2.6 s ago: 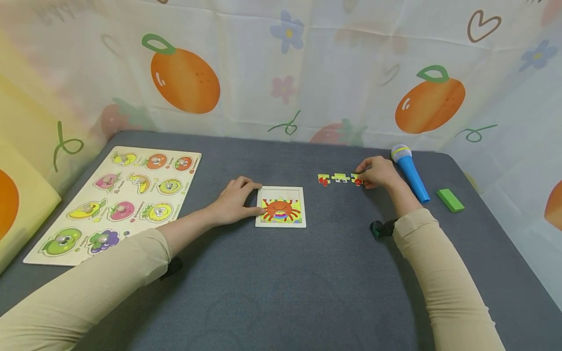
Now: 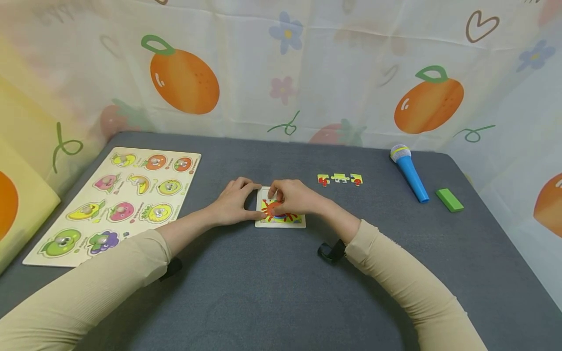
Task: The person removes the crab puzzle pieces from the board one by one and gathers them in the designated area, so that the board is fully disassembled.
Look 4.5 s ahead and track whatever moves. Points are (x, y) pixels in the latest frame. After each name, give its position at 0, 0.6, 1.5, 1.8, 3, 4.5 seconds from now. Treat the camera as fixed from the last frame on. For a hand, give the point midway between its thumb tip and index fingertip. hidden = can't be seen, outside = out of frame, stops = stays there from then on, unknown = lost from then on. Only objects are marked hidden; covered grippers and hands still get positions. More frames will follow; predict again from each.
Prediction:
yellow jigsaw piece with red crab legs (left edge piece): (268, 205) (268, 205) (267, 205) (268, 204) (285, 190) (317, 186)
right hand: (266, 205) (266, 206) (265, 205) (264, 202) (280, 186) (315, 183)

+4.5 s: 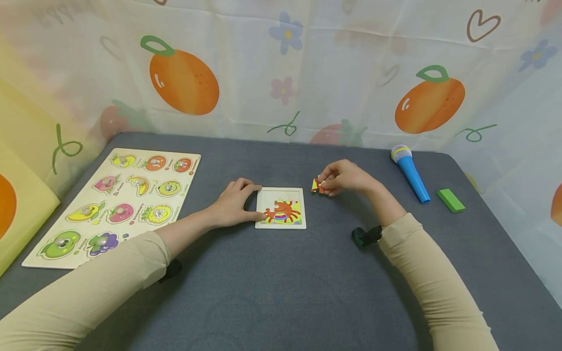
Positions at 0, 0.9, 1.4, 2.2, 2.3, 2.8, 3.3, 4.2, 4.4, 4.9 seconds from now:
yellow jigsaw piece with red crab legs (left edge piece): (318, 186) (325, 196) stops
right hand: (316, 184) (323, 192) (322, 193) (306, 189) (301, 191) (281, 202) (276, 204) stops

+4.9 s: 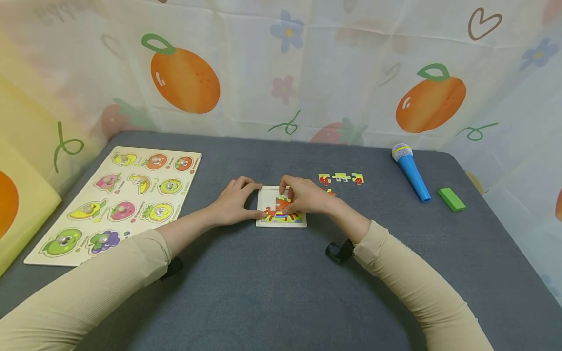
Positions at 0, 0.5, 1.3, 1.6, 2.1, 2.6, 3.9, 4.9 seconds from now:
orange jigsaw piece with crab face: (281, 204) (281, 204) (283, 203) (282, 203) (283, 200) (296, 190) (338, 185) (343, 195)
right hand: (276, 203) (277, 202) (280, 196) (281, 196) (280, 193) (293, 182) (334, 179) (339, 189)

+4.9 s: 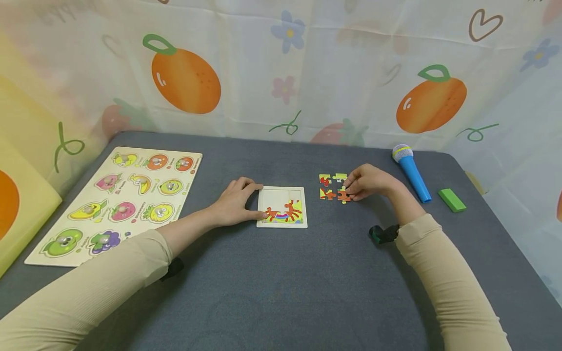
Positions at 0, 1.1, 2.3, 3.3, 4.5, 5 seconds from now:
right hand: (339, 189) (331, 181) (292, 199) (290, 207) stops

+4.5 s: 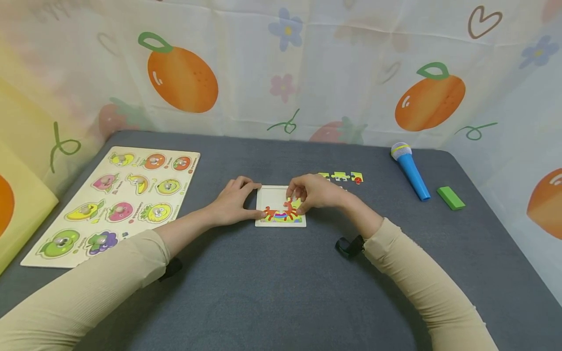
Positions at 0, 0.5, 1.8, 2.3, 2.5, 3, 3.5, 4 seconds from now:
yellow jigsaw piece with red crab legs (right edge piece): (292, 205) (292, 205) (293, 205) (292, 204) (292, 203) (297, 197) (317, 187) (342, 187)
right hand: (287, 207) (287, 206) (290, 208) (289, 205) (289, 204) (292, 197) (313, 186) (337, 185)

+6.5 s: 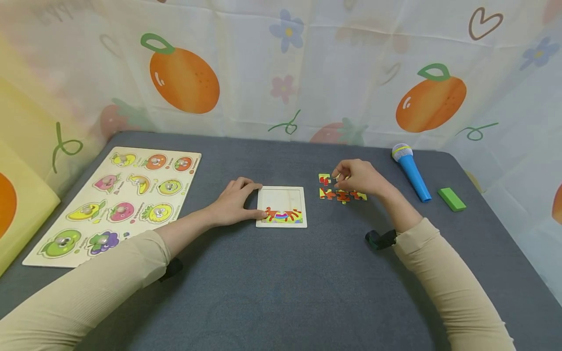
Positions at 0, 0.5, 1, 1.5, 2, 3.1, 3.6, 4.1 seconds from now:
right hand: (329, 183) (294, 196) (272, 208) (266, 214) (266, 214) (267, 213) (266, 211) (267, 205)

